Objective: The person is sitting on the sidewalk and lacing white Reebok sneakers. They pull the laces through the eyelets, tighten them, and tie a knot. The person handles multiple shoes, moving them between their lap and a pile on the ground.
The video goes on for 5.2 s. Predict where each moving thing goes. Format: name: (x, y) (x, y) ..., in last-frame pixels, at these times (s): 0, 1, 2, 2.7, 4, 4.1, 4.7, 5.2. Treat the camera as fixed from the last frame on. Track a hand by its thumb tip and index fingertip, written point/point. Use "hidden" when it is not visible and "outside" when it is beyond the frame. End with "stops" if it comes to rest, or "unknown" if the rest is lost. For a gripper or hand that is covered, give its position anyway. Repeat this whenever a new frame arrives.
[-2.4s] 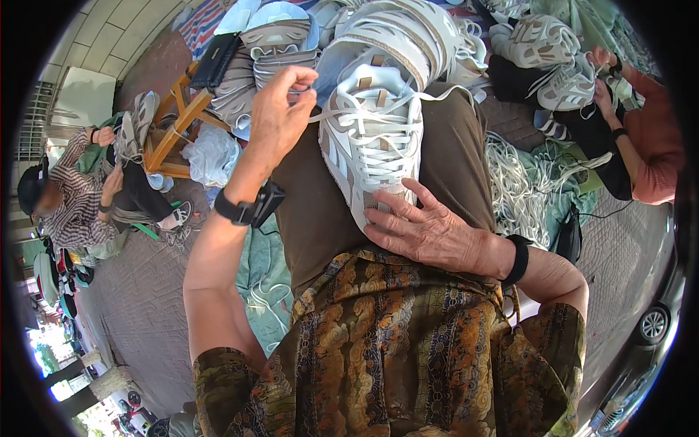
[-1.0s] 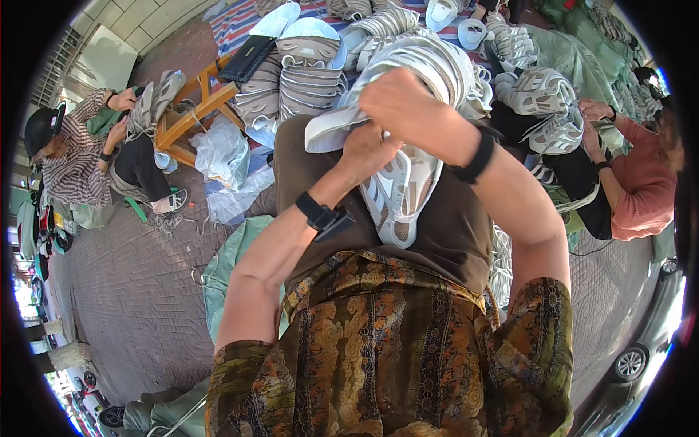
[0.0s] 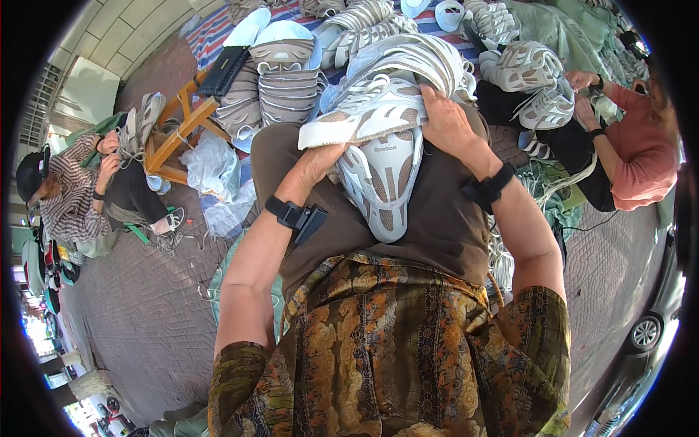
laced white and tan sneaker upper: (366, 115) (331, 86) (312, 92) (342, 89) (325, 96) (326, 95) (325, 108) (326, 121)
stack of unlaced white sneaker uppers: (382, 184) (380, 179) (363, 181) (359, 180) (354, 176) (354, 175) (353, 187) (355, 205)
curved stack of nested laced sneaker uppers: (413, 60) (404, 69) (409, 49) (392, 62) stops
left hand: (364, 134)/(363, 117) (351, 151)/(350, 131) (389, 108)/(385, 108) (376, 113)/(383, 99) (353, 106)/(354, 97) (352, 106)/(356, 99) (338, 125)/(351, 110) (314, 127)/(332, 112)
right hand: (422, 116)/(422, 92) (392, 56)/(385, 53) (390, 74)/(379, 62) (396, 123)/(403, 107) (388, 136)/(379, 103) (387, 134)/(376, 97) (392, 120)/(377, 94) (383, 138)/(387, 99)

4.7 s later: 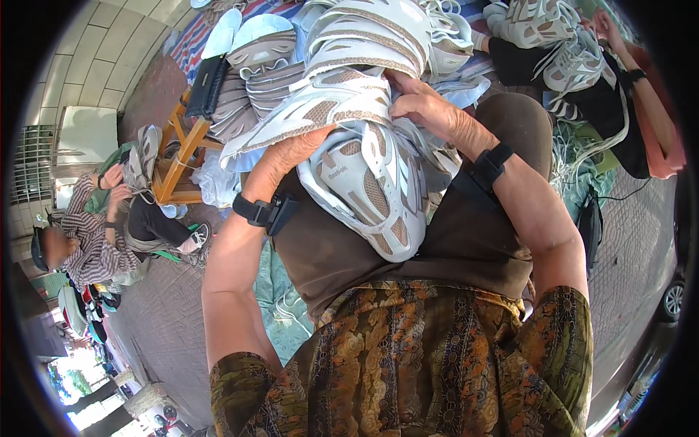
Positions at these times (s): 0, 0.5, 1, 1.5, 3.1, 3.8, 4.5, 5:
laced white and tan sneaker upper: (315, 113) (320, 125) (322, 124) (329, 106) (363, 155) (356, 172) (351, 175) (345, 155)
stack of unlaced white sneaker uppers: (366, 191) (372, 205) (370, 205) (376, 188) (376, 238) stops
left hand: (334, 128)/(345, 108) (311, 129)/(326, 111) (346, 145)/(343, 122) (339, 131)/(338, 110) (367, 198)/(362, 172) (340, 209)/(335, 188) (324, 206)/(323, 185) (333, 199)/(324, 171)
right hand: (395, 113)/(373, 81) (388, 139)/(386, 86) (388, 148)/(384, 78) (392, 124)/(381, 69) (449, 143)/(426, 91) (440, 143)/(416, 107) (428, 137)/(407, 110) (418, 142)/(398, 92)

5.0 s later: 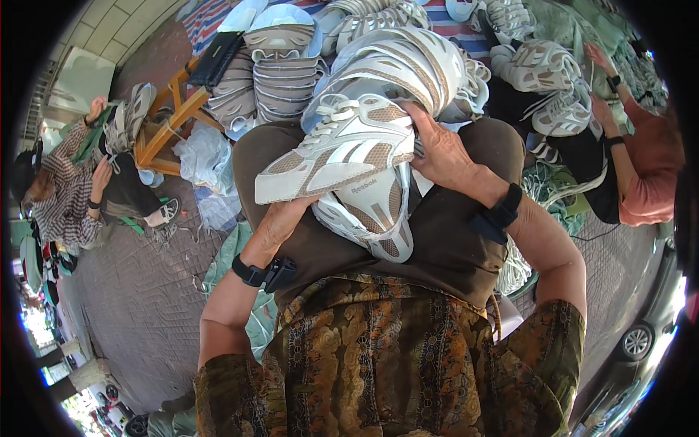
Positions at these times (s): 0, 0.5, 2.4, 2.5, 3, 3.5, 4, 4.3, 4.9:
laced white and tan sneaker upper: (343, 151) (335, 131) (366, 116) (363, 115) (364, 121) (392, 105) (389, 86) (382, 83) (388, 93)
stack of unlaced white sneaker uppers: (371, 213) (371, 213) (371, 213) (371, 213) (371, 213) (404, 176) (404, 162) (397, 157) (406, 170)
curved stack of nested laced sneaker uppers: (399, 66) (399, 66) (399, 66) (399, 66) (399, 66) (399, 66) (399, 66) (399, 66) (434, 48)
left hand: (323, 189)/(318, 162) (305, 153)/(310, 137) (364, 139)/(380, 96) (360, 138)/(375, 95) (348, 142)/(355, 99) (365, 160)/(378, 139) (380, 122)/(366, 98) (379, 107)/(381, 93) (387, 157)/(372, 116)
right hand: (412, 153)/(405, 104) (417, 119)/(395, 95) (377, 111)/(364, 89) (375, 110)/(362, 89) (372, 110)/(380, 96) (425, 82)/(428, 73) (430, 141)/(441, 86) (433, 129)/(435, 76) (459, 83)/(438, 62)

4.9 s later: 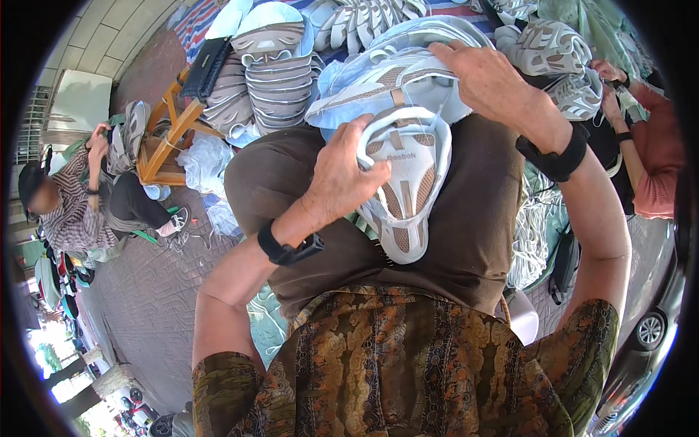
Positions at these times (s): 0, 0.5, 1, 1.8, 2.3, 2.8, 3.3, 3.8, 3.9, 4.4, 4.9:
laced white and tan sneaker upper: (382, 92) (375, 88) (376, 95) (392, 84) (387, 86) (396, 77) (346, 54) hidden hidden hidden hidden
stack of unlaced white sneaker uppers: (402, 184) (391, 186) (387, 183) (395, 175) (385, 175) (377, 167) (348, 173) (332, 158) (328, 158) (341, 145) (315, 157)
curved stack of nested laced sneaker uppers: (426, 38) (425, 40) (442, 44) (450, 73) (448, 46) (466, 60) (424, 54) (428, 52) (424, 55) (434, 62) (434, 62)
loose white shoelace: hidden hidden hidden hidden hidden hidden (461, 407) (461, 407) (461, 407) (430, 395) (411, 386)
left hand: (385, 164)/(367, 119) (371, 170)/(354, 125) (358, 166)/(349, 124) (342, 173)/(347, 128) (345, 160)/(345, 121) (328, 157)/(330, 119) (306, 160)/(305, 120) (291, 144)/(294, 114) (290, 143)/(294, 115) (304, 132)/(306, 104) (307, 125)/(311, 97)
right hand: (460, 74)/(434, 52) (447, 71)/(418, 48) (409, 68)/(385, 55) (435, 68)/(436, 65) (431, 72)/(420, 43) (419, 78)/(417, 64) (361, 57)/(362, 56) (361, 59)/(363, 56) (362, 61)/(366, 56) (566, 234)/(574, 211) (399, 373)/(393, 373)

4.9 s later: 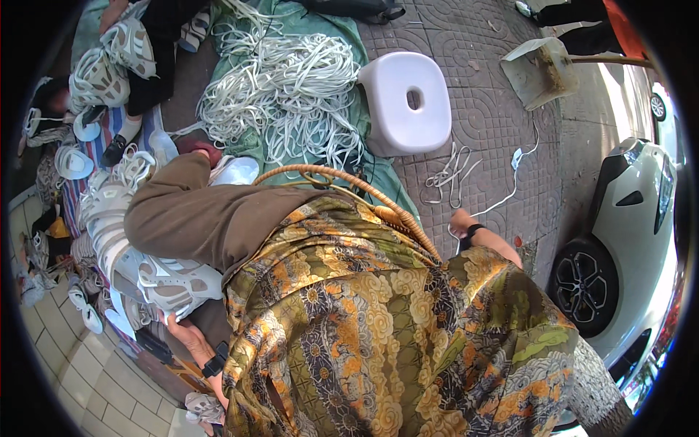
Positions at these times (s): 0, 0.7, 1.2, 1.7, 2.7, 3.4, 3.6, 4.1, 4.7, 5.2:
stack of unlaced white sneaker uppers: (177, 284) (183, 257) (183, 247) (176, 255) (181, 253) (177, 256) (175, 259) (178, 255) (178, 253) (188, 228)
left hand: (156, 287)/(146, 274) (167, 286)/(154, 274) (172, 276)/(155, 264) (172, 273)/(153, 262) (173, 275)/(153, 263) (163, 275)/(151, 259) (164, 274)/(151, 259) (165, 277)/(151, 260) (162, 277)/(151, 261) (148, 269)/(148, 251)
right hand: (447, 226)/(446, 232) (401, 171)/(401, 175) (201, 187)/(194, 186) (137, 223)/(135, 223) (130, 222)/(123, 227) (146, 223)/(136, 221) (134, 251)/(130, 248) (128, 225)/(137, 225) (191, 194)/(191, 190) (194, 190)/(184, 182)

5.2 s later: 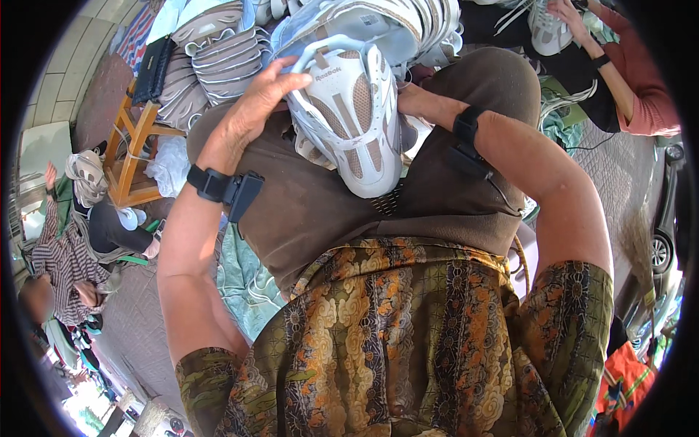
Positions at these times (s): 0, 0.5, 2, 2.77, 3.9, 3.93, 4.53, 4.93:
laced white and tan sneaker upper: (339, 27) (339, 27) hidden hidden (304, 57) (294, 66) (285, 97) (274, 96)
stack of unlaced white sneaker uppers: (347, 115) (337, 125) (311, 113) (398, 111) (347, 172) (341, 182) (329, 209) (336, 200)
curved stack of nested laced sneaker uppers: (404, 16) (404, 16) hidden hidden (369, 25) (369, 29) (356, 47) (330, 50)
left hand: (308, 78)/(303, 66) (298, 79)/(309, 78) (242, 37)/(262, 44) (287, 36)/(318, 47) (256, 150)/(274, 108) (254, 163)/(267, 114) (245, 205)/(248, 145) (255, 214)/(254, 159)
right hand: (379, 102)/(374, 84) (382, 108)/(379, 95) (361, 69)/(352, 87) (424, 69)/(403, 79) (374, 133)/(363, 134) (369, 142)/(363, 131) (373, 167)/(373, 163) (368, 146)/(378, 153)

